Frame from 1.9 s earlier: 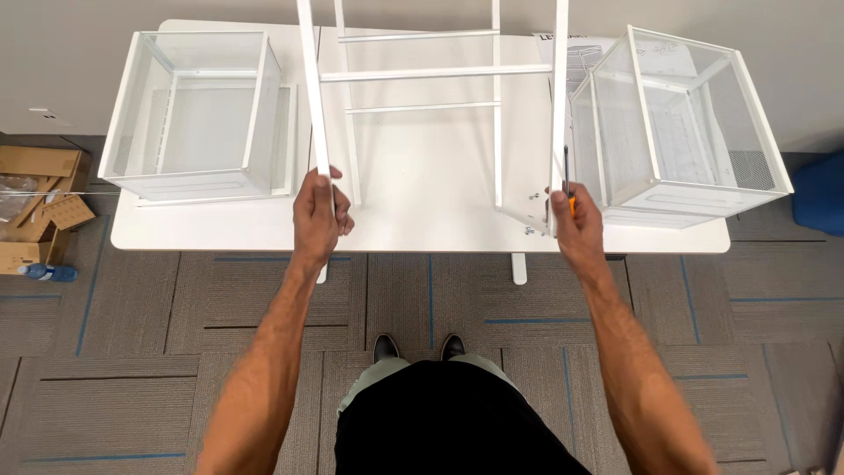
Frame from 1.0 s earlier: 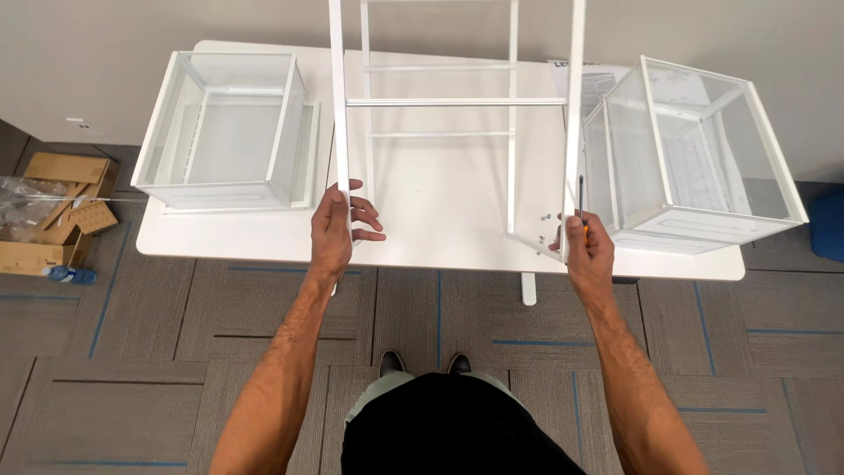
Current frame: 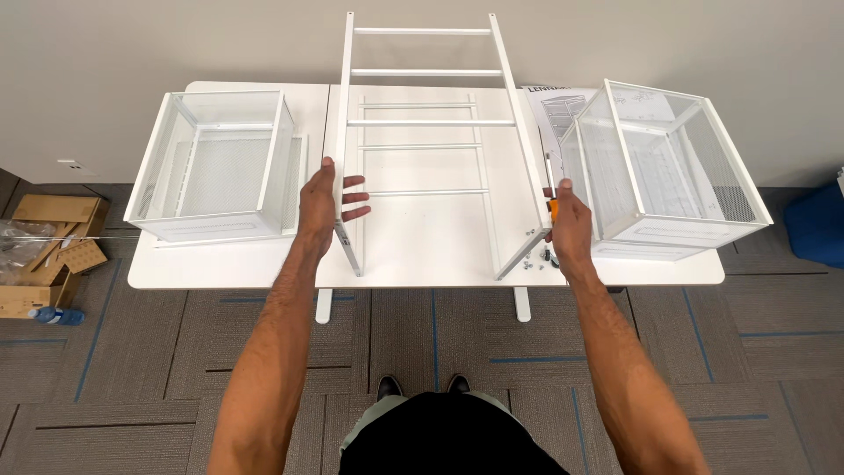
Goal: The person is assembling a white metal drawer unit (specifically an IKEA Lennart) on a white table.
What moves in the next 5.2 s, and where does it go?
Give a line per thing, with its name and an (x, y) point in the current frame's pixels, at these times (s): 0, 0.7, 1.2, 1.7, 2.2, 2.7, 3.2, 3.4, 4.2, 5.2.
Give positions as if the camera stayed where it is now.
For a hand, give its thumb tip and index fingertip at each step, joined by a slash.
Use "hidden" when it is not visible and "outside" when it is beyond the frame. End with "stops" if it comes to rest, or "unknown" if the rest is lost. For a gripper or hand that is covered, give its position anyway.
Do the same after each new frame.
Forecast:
orange-handled screwdriver: (554, 201) (558, 331) (564, 338) (581, 350) (547, 342) (475, 393) (523, 358) (556, 338) (559, 300) (554, 290)
small metal screw: hidden hidden hidden hidden (500, 294) (443, 332) (506, 300) (541, 283) (552, 247) (550, 239)
left hand: (327, 159)/(341, 167) (393, 303)/(395, 302) (538, 289)/(533, 282) (541, 278)/(539, 274) (499, 301)/(501, 288) (439, 343)/(446, 321) (512, 311)/(515, 291) (550, 294)/(546, 276) (547, 204)/(540, 197) (555, 202)/(549, 197)
right hand: (563, 184)/(540, 193) (551, 337)/(553, 329) (561, 339)/(558, 333) (577, 352)/(573, 345) (551, 355)/(545, 336) (476, 411)/(477, 381) (518, 377)/(525, 351) (552, 356)/(552, 330) (558, 318)/(561, 302) (564, 303)/(554, 293)

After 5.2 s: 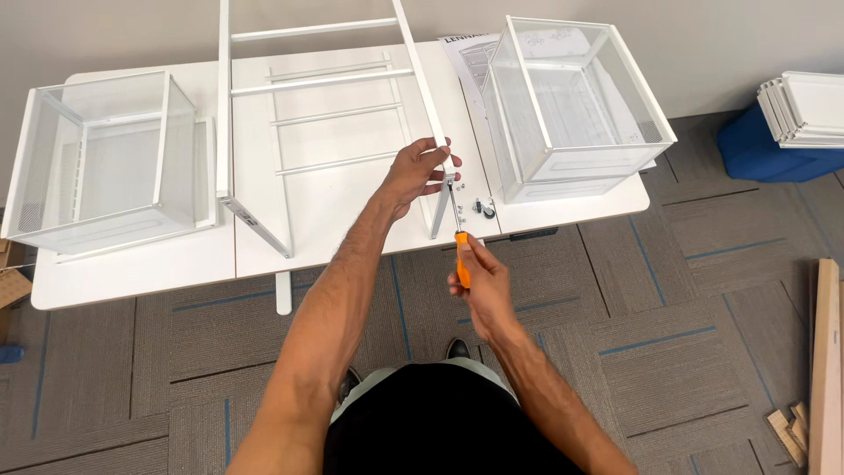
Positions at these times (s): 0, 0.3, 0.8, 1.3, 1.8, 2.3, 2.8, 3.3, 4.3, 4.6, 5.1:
right hand: (469, 248)/(466, 240) (471, 243)/(468, 235) (475, 238)/(464, 240) (483, 232)/(476, 228) (461, 241)/(473, 239) (472, 228)/(458, 237) (463, 241)/(465, 239) (456, 243)/(462, 239) (465, 238)/(471, 234) (467, 232)/(451, 237) (472, 234)/(449, 235)

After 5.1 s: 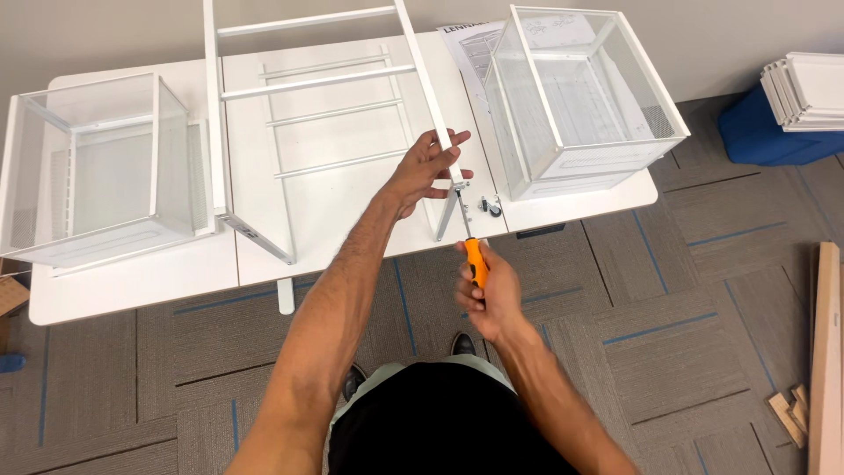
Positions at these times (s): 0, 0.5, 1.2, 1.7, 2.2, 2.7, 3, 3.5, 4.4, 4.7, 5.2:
orange-handled screwdriver: (472, 243) (470, 241) (474, 240) (472, 242) (473, 238) (484, 237) (476, 238) (515, 259) (553, 267) (513, 283) (330, 395)
small metal screw: hidden hidden hidden hidden hidden hidden hidden hidden (457, 243) (448, 281) (287, 332)
left hand: (464, 146)/(456, 132) (463, 147)/(455, 134) (464, 148)/(455, 134) (463, 148)/(455, 134) (463, 148)/(455, 133) (464, 149)/(456, 133) (465, 148)/(457, 132) (405, 168)/(414, 175) (464, 241)/(461, 240) (452, 277)/(451, 269) (272, 341)/(276, 328)
right hand: (487, 241)/(462, 242) (486, 243)/(464, 245) (485, 242)/(472, 243) (491, 242)/(468, 242) (490, 242)/(479, 233) (479, 241)/(483, 230) (483, 241)/(474, 234) (514, 267)/(509, 258) (557, 275)/(551, 268) (517, 290)/(510, 281) (326, 416)/(331, 389)

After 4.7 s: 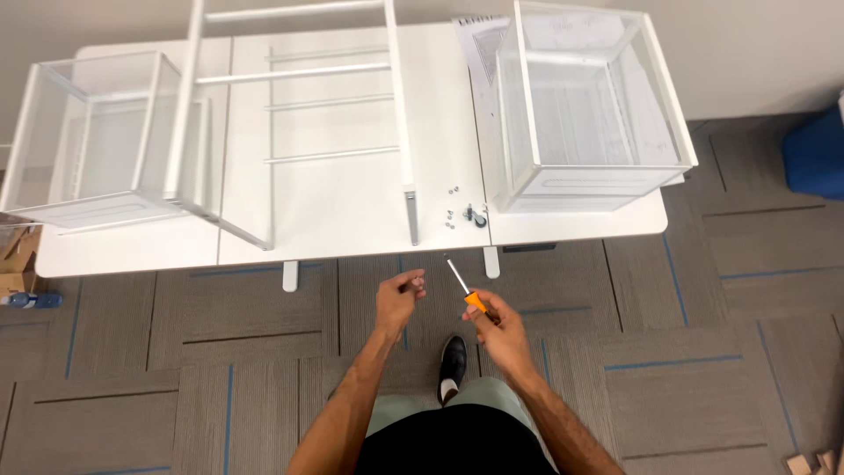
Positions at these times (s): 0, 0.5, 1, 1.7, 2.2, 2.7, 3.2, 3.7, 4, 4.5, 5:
orange-handled screwdriver: (472, 298) (237, 387) (150, 432) (227, 314) (232, 266) (221, 273) (209, 281) (188, 285) (193, 286) (215, 289) (184, 279)
small metal screw: (417, 284) (212, 318) (113, 363) (192, 256) (188, 213) (195, 228) (192, 229) (174, 233) (169, 234) (190, 228) (164, 223)
left hand: (420, 281)/(423, 272) (195, 325)/(204, 312) (98, 364)/(116, 351) (185, 265)/(204, 250) (180, 202)/(200, 212) (191, 216)/(200, 214) (186, 226)/(190, 224) (168, 230)/(168, 225) (170, 236)/(168, 217) (125, 139)/(158, 141) (199, 135)/(206, 133)
right hand: (472, 306)/(471, 295) (227, 408)/(242, 381) (140, 452)/(159, 421) (222, 324)/(235, 307) (221, 275)/(242, 263) (203, 288)/(229, 266) (200, 297)/(218, 274) (176, 300)/(200, 279) (190, 298)/(203, 282) (207, 305)/(218, 287) (169, 294)/(196, 284)

